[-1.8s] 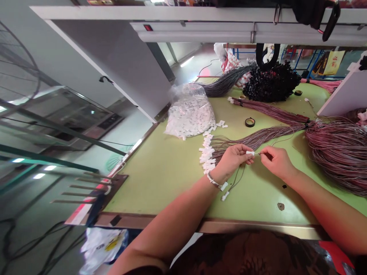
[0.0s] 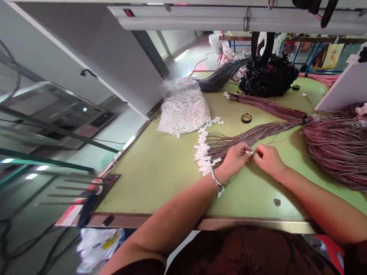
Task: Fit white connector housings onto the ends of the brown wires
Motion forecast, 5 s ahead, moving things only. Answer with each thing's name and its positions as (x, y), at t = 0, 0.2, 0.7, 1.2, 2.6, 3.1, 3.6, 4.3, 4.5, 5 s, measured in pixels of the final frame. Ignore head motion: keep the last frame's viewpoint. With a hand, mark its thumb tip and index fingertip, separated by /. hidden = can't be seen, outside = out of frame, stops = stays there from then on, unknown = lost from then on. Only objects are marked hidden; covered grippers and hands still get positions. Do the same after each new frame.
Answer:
brown wire bundle with white connectors: (249, 135) (249, 135) (246, 140) (243, 143) (246, 140) (240, 143) (242, 134) (242, 142) (244, 143) (245, 143)
black tape roll: (246, 118) (246, 118) (246, 118) (246, 118) (246, 118) (243, 117) (238, 140) (234, 154) (235, 156) (230, 139)
white connector housing: (249, 153) (246, 152) (205, 160) hidden hidden hidden hidden hidden hidden hidden
left hand: (252, 154)/(251, 153) (248, 153)/(246, 151) (207, 164)/(209, 165) (234, 142)/(227, 136) (235, 160)/(234, 152) (225, 152)/(226, 153) (222, 144)/(224, 146) (224, 153)/(227, 154) (225, 154)/(228, 155) (231, 154)/(231, 156)
right hand: (255, 154)/(257, 158) (256, 154)/(254, 155) (255, 144)/(255, 133) (240, 174)/(236, 161) (242, 138)/(242, 141) (244, 121)/(243, 123) (240, 144)/(239, 143) (240, 163)/(241, 162) (241, 165)/(241, 164) (225, 133)/(231, 138)

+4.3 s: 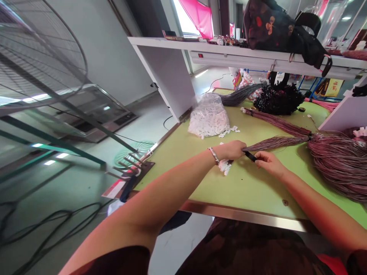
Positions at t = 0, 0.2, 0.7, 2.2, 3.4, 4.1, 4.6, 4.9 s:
brown wire bundle with white connectors: (257, 147) (258, 148) (259, 148) (255, 148) (260, 161) outside (337, 149) (337, 149)
black tape roll: (250, 156) (251, 157) (251, 142) (258, 134) (257, 138) stops
left hand: (242, 154)/(243, 156) (242, 155)/(244, 157) (248, 155)/(247, 158) (246, 152)/(246, 152) (243, 170)/(253, 167) (264, 148)/(262, 148) (251, 150)/(251, 153) (246, 153)/(246, 156)
right hand: (255, 163)/(255, 162) (256, 165)/(256, 164) (248, 137)/(252, 141) (253, 132)/(255, 144) (252, 143)/(251, 136) outside unknown

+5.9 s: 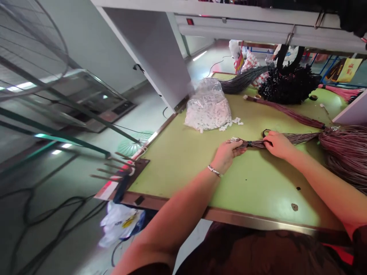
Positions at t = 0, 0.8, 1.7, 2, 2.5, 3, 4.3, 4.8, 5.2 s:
brown wire bundle with bare ends: (278, 141) (275, 137) (277, 139) (277, 139) (278, 139) (282, 137) (271, 143) (270, 139) (270, 135)
strip of black tape: (248, 144) (249, 143) (250, 143) (250, 143) (249, 143) (251, 141) (293, 99) outside hidden
left hand: (243, 142)/(242, 143) (241, 150)/(241, 150) (238, 146)/(240, 148) (239, 144)/(241, 146) (239, 145)/(241, 148) (242, 143)/(242, 146) (239, 148)/(240, 151) unknown

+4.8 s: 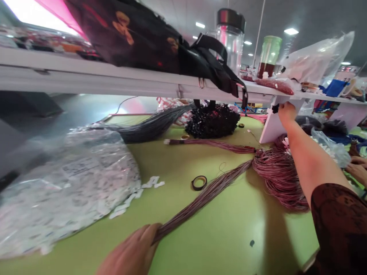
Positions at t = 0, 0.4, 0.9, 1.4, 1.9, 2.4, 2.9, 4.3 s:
black tape roll: (199, 183) (199, 183) (199, 177) (205, 159) stops
brown wire bundle with bare ends: (209, 190) (208, 186) (205, 195) (194, 185) (200, 192) (208, 189) (203, 188) (206, 186)

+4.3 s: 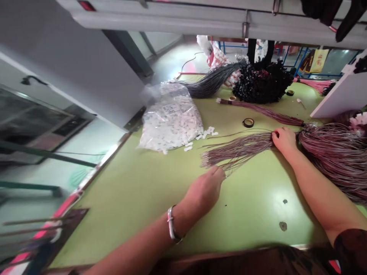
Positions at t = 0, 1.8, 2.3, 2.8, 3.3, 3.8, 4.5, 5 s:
brown wire bundle with bare ends: (247, 145) (252, 140) stops
white connector housing: hidden hidden hidden (205, 164) (219, 160) (221, 163) (225, 164) (225, 166)
handful of white connector housings: hidden (183, 143) (187, 164) (177, 163) stops
left hand: (220, 175)/(221, 183) (185, 128)/(183, 122) (189, 145)/(183, 133) (202, 167)/(206, 168) (218, 162)/(218, 163) (221, 166)/(219, 165) (223, 167)/(224, 168) (223, 168)/(224, 169)
right hand: (274, 133)/(275, 133) (218, 163)/(220, 165) (218, 162)/(219, 164) (225, 162)/(226, 165) (230, 160)/(232, 165) (228, 163)/(232, 167) (228, 165)/(232, 168) (231, 166)/(234, 170)

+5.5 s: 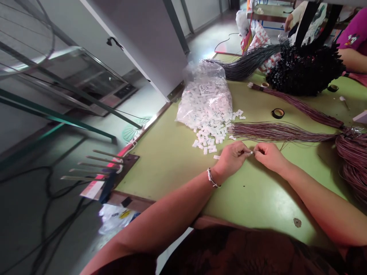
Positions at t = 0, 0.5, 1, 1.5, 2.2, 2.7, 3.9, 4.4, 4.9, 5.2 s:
white connector housing: (249, 153) (256, 170) (243, 150) stops
white connector housing: hidden hidden (234, 144) (234, 145) (238, 144) (241, 146) (239, 146) (241, 147) (248, 159) (257, 175)
left hand: (249, 153)/(249, 156) (256, 172)/(257, 172) (220, 136)/(223, 138) (236, 146)/(231, 146) (238, 142)/(240, 146) (240, 145)/(241, 145) (241, 147)/(240, 145) (241, 148)/(240, 146) (249, 162)/(249, 160) (257, 179)/(257, 173)
right hand: (256, 153)/(258, 158) (257, 151)/(254, 154) (241, 140)/(241, 138) (243, 131)/(242, 134) (249, 146)/(247, 150) (250, 146)/(248, 150) (250, 147)/(249, 152) (250, 149)/(248, 152) (255, 151)/(252, 155) (246, 139)/(245, 140)

